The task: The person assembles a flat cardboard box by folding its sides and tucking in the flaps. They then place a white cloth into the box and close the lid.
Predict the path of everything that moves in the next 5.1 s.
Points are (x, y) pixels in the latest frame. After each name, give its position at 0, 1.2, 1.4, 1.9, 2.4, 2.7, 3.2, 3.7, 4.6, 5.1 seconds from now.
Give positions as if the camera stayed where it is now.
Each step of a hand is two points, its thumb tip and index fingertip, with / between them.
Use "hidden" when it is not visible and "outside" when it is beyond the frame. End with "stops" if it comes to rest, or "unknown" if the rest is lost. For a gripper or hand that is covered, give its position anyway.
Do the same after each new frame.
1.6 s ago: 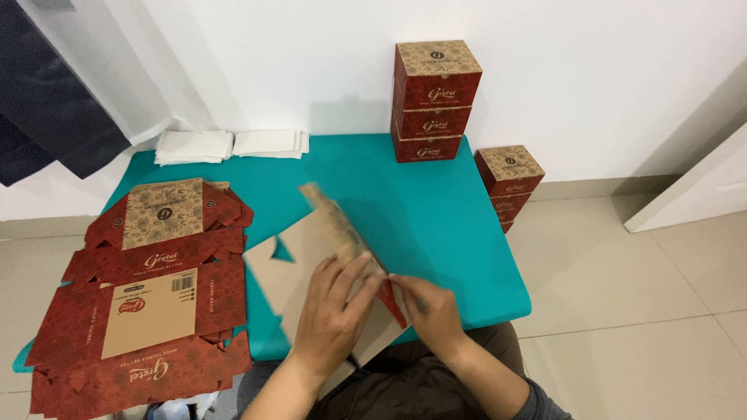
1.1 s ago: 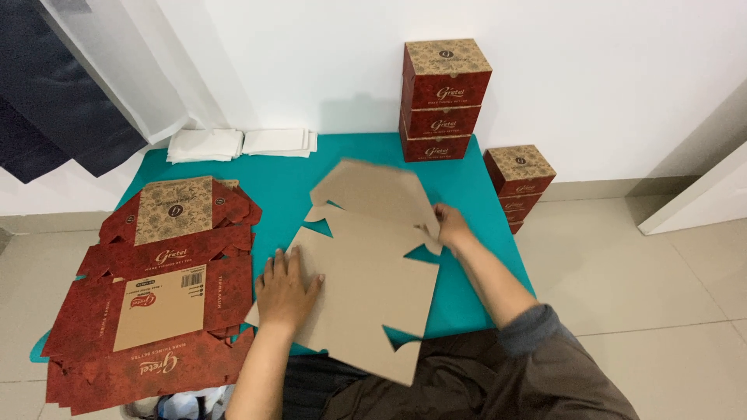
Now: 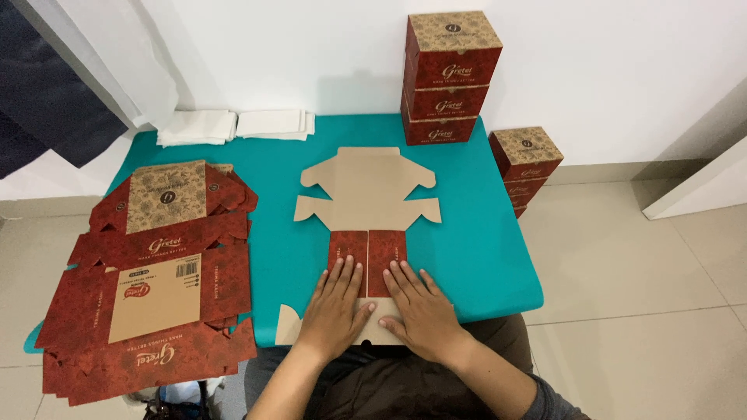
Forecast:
red and tan cardboard box: (368, 245) (371, 229) (374, 226) (376, 226) (376, 215) stops
left hand: (374, 305)/(361, 265) (361, 278)/(353, 250) (348, 286)/(339, 258) (333, 302)/(310, 272) (337, 245)/(313, 217) (333, 234)/(322, 216) (334, 241)/(330, 226) (332, 241)/(328, 226) (408, 244)/(406, 219) (412, 248)/(413, 219)
right hand: (380, 320)/(386, 273) (404, 273)/(394, 247) (419, 288)/(421, 250) (437, 293)/(454, 255) (432, 273)/(439, 232) (428, 260)/(432, 223) (424, 264)/(426, 237) (412, 235)/(407, 220) (419, 243)/(413, 230) (417, 228)/(419, 223)

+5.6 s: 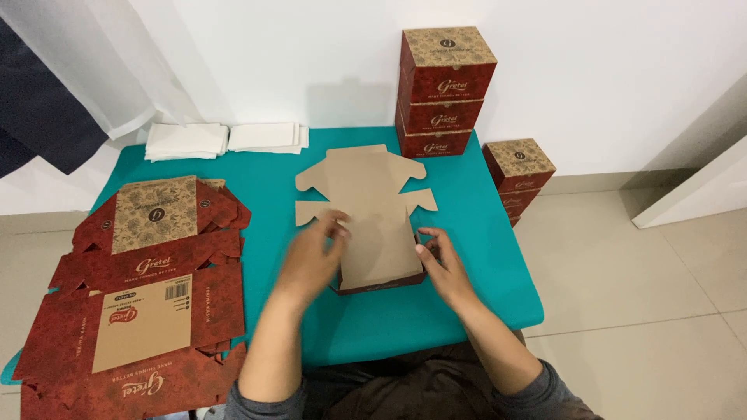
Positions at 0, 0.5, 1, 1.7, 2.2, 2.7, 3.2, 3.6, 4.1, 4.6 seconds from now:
red and tan cardboard box: (371, 228) (367, 225) (369, 222) (377, 228) (378, 230) (378, 231) (377, 228) (376, 227) (379, 235) (370, 248)
left hand: (343, 237)/(350, 218) (408, 262)/(416, 245) (375, 253)/(385, 228) (365, 259)/(372, 231) (378, 265)/(380, 261) (379, 268)/(389, 263) (382, 270)/(392, 262) (384, 277)/(388, 273) (355, 266)/(355, 243) (370, 334)/(350, 311)
right hand: (419, 246)/(419, 234) (420, 249)/(418, 238) (421, 250)/(422, 229) (459, 260)/(446, 243) (410, 282)/(415, 282) (423, 287)/(427, 288) (405, 283)/(398, 268) (400, 287)/(394, 266) (457, 277)/(456, 266) (429, 309)/(413, 284)

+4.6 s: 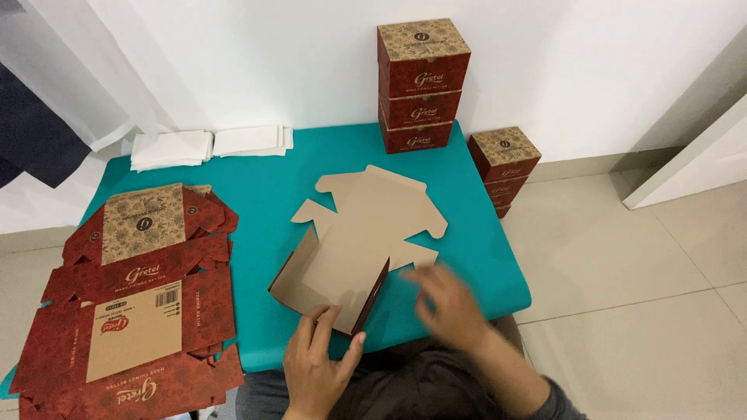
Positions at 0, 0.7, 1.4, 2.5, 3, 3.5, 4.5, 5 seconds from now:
red and tan cardboard box: (356, 245) (369, 236) (365, 232) (374, 248) (380, 244) (380, 243) (378, 246) (387, 238)
left hand: (360, 330)/(340, 308) (327, 299)/(329, 291) (330, 295)/(332, 295) (306, 292)/(305, 269) (341, 283)/(345, 271) (360, 282)/(367, 258) (359, 294)/(363, 283) (255, 175)/(266, 173)
right hand: (419, 302)/(400, 278) (395, 264)/(397, 258) (376, 266)/(369, 261) (442, 259)/(426, 242) (387, 310)/(382, 296) (386, 309)/(379, 295) (406, 301)/(409, 277) (424, 286)/(432, 276)

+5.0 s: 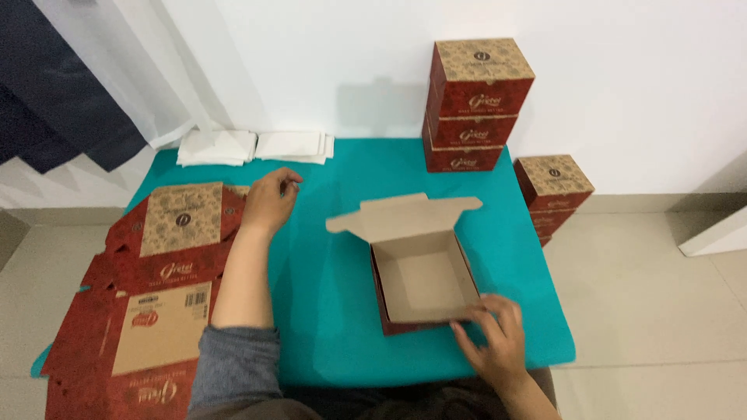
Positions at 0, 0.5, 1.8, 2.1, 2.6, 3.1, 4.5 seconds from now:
red and tan cardboard box: (420, 268) (415, 270) (412, 281) (412, 281) (412, 281) (412, 281) (388, 282)
white folded cloth: (289, 145) (289, 144) (385, 347) (451, 310) (423, 309) (422, 308) (363, 303)
left hand: (292, 186)/(303, 184) (312, 157)/(309, 156) (451, 341)/(450, 335) (378, 305)/(382, 272) (384, 304)/(385, 304) (390, 308)/(378, 302) (394, 349)/(392, 327)
right hand: (454, 324)/(464, 315) (458, 331)/(462, 334) (456, 346)/(470, 323) (475, 301)/(476, 302) (431, 300)/(435, 300) (429, 297)/(441, 292) (435, 342)/(427, 325)

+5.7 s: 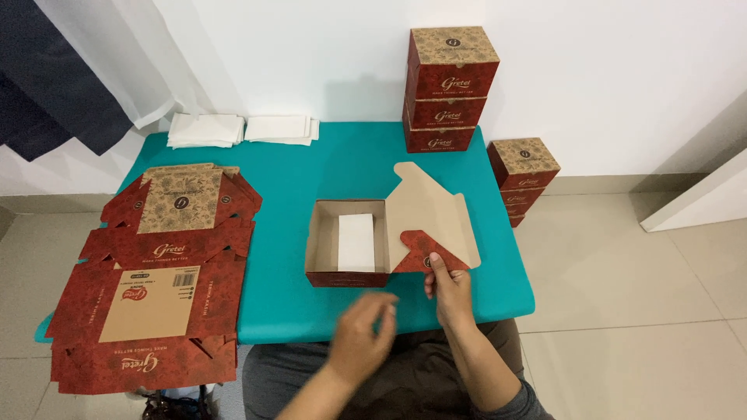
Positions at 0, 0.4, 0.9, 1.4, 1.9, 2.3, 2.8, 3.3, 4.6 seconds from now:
red and tan cardboard box: (379, 239) (369, 240) (365, 234) (375, 231) (380, 224) (381, 225) (377, 232) (371, 234) (388, 240)
left hand: (388, 304)/(394, 293) (386, 266)/(409, 264) (405, 271)/(408, 282) (391, 276)/(390, 291) (398, 301)/(396, 296) (392, 298)/(393, 308) (356, 297)/(346, 304) (391, 284)/(388, 309) (394, 313)/(380, 334)
right hand: (435, 256)/(422, 272) (417, 270)/(415, 287) (425, 275)/(424, 294) (396, 291)/(398, 306) (392, 284)/(400, 304) (393, 285)/(392, 311) (428, 269)/(425, 293) (411, 283)/(407, 304) (403, 279)/(410, 298)

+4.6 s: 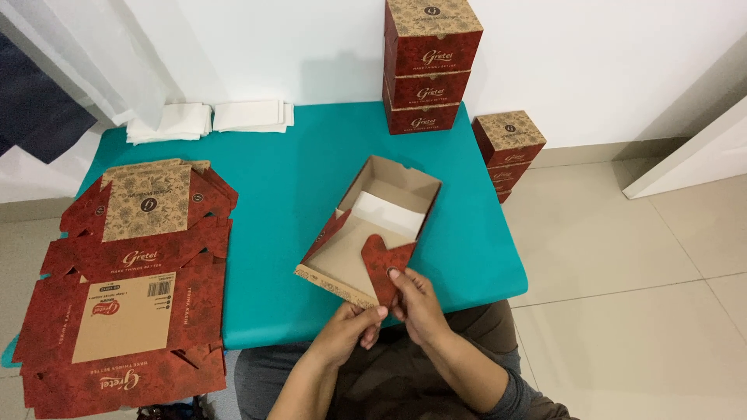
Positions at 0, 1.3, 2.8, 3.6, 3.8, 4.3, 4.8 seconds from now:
red and tan cardboard box: (373, 233) (349, 228) (359, 252) (359, 252) (358, 251) (355, 250) (339, 255)
left hand: (384, 308)/(372, 330) (299, 171)/(283, 159) (314, 251)/(309, 225) (321, 251)/(307, 230) (325, 256)/(311, 237) (321, 264)/(309, 242) (305, 256)/(291, 235)
right hand: (392, 272)/(400, 291) (374, 303)/(360, 284) (405, 234)/(402, 234) (405, 237)/(403, 239) (406, 240)/(404, 242) (411, 247)/(405, 244) (398, 255)/(380, 229)

